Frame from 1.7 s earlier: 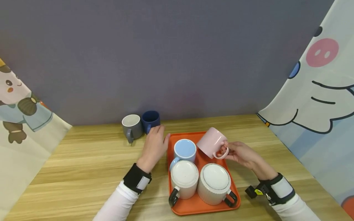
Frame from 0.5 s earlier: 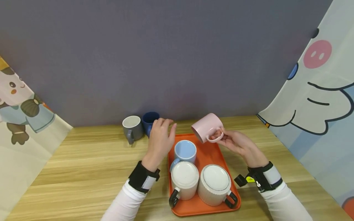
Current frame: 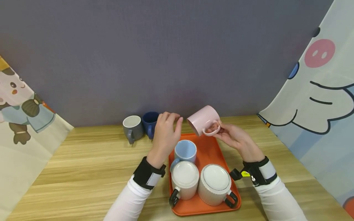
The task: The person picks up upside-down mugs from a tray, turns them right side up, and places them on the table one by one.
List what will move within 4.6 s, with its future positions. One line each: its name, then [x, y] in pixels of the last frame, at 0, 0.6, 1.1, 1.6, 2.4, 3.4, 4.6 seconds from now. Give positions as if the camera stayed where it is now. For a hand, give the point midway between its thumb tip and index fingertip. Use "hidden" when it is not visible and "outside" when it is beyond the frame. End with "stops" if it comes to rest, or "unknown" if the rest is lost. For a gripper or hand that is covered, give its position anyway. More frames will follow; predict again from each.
pink mug: hidden [203, 113] [200, 106] [202, 102] [197, 102] [194, 102] [193, 103]

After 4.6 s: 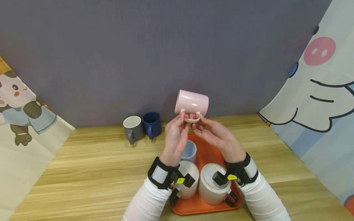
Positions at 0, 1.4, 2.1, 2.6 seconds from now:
pink mug: [192, 103] [181, 102] [170, 104] [165, 105]
left hand: [186, 113] [181, 112] [170, 111] [164, 111]
right hand: [199, 116] [197, 120] [220, 119] [226, 124]

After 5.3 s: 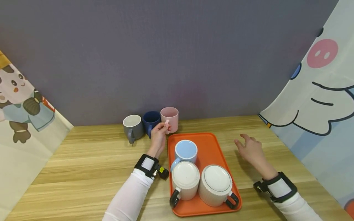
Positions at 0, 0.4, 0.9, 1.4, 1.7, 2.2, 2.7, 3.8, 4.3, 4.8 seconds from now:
left hand: [169, 125] [170, 125] [170, 126] [171, 127] [173, 130] [172, 130] [173, 129] [177, 147] [178, 158] [179, 164]
right hand: [242, 138] [243, 138] [246, 139] [247, 139] [247, 139] [248, 139] [249, 140] [240, 138] [235, 137] [231, 137]

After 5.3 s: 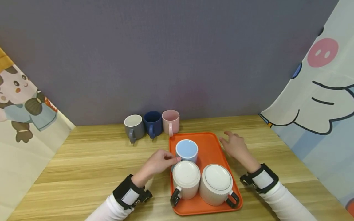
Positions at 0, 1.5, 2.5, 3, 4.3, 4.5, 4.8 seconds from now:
light blue mug: [187, 152] [185, 151] [181, 145] [180, 131] [180, 105] [181, 103] [182, 100]
left hand: [180, 164] [178, 164] [173, 150] [171, 136] [171, 111] [171, 109] [173, 106]
right hand: [225, 135] [217, 132] [210, 128] [208, 126] [205, 118] [205, 115] [204, 114]

